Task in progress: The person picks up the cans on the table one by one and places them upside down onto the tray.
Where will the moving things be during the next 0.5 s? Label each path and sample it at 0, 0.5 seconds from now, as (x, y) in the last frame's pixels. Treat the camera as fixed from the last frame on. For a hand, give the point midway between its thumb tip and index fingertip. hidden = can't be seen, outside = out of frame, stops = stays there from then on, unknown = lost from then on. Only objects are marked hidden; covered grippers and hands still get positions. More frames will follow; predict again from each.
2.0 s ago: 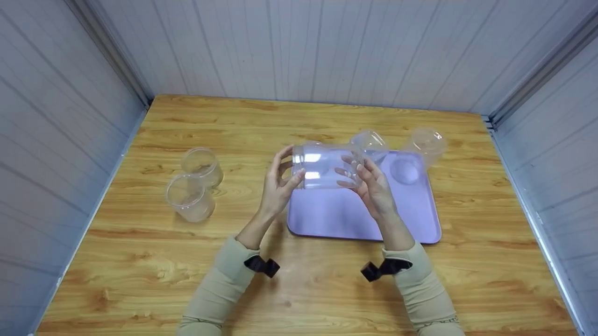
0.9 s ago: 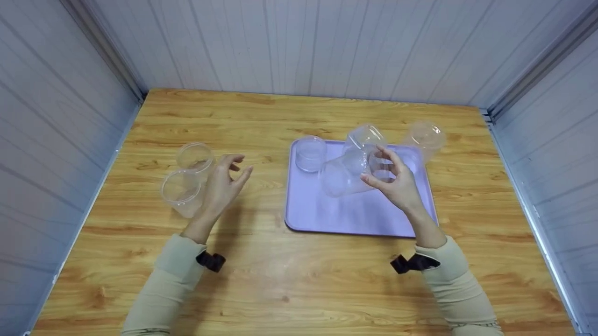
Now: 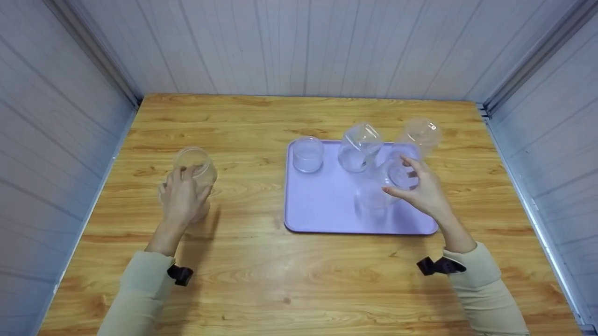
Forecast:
tall clear plastic can: (387, 188) (404, 192)
right hand: (390, 171) (407, 174)

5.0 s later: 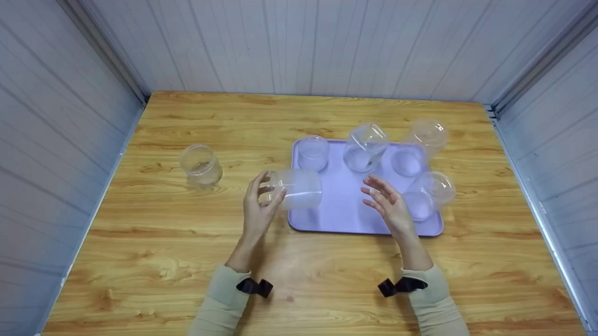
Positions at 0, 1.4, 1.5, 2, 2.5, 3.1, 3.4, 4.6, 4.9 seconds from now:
medium frosted plastic can: (292, 189) (326, 193) (326, 193) (329, 189) (337, 191) (352, 194) (359, 196) (370, 197) (370, 197)
left hand: (274, 178) (305, 181) (305, 181) (297, 173) (276, 166) (251, 156) (239, 151) (210, 149) (207, 151)
right hand: (367, 182) (343, 184) (342, 184) (346, 181) (348, 181) (352, 184) (357, 185) (364, 186) (363, 186)

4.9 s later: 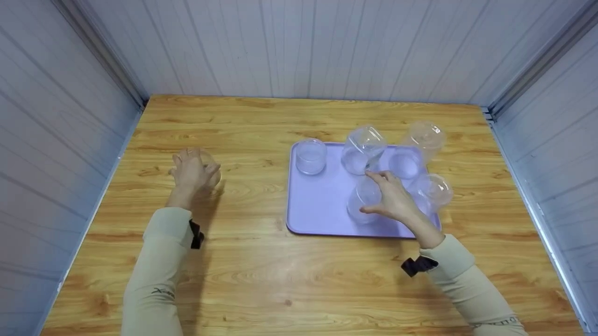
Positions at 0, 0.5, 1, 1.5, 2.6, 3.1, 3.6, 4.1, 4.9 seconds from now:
short clear plastic can: (199, 169) (199, 169) (199, 168) (199, 168) (213, 166) (232, 165) (253, 170) (274, 173) (300, 183)
left hand: (205, 154) (203, 152) (200, 153) (202, 154) (209, 149) (224, 150) (243, 156) (261, 160) (282, 170)
right hand: (360, 189) (361, 190) (361, 190) (361, 189) (359, 169) (350, 169) (340, 171) (332, 173) (326, 173)

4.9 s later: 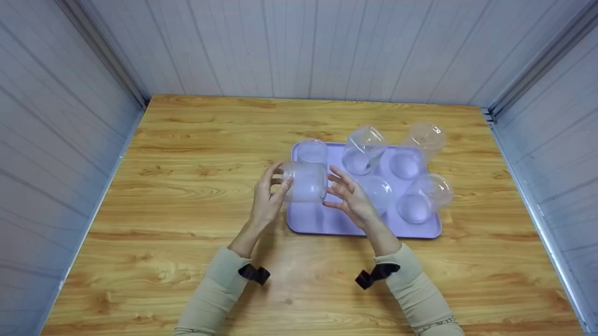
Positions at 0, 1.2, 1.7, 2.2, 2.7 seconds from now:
short clear plastic can: (303, 182) (315, 183) (315, 185) (314, 192) (315, 198)
left hand: (284, 169) (294, 170) (275, 162) (263, 153) unknown
right hand: (328, 173) (328, 172) (326, 173) (314, 181) (306, 188)

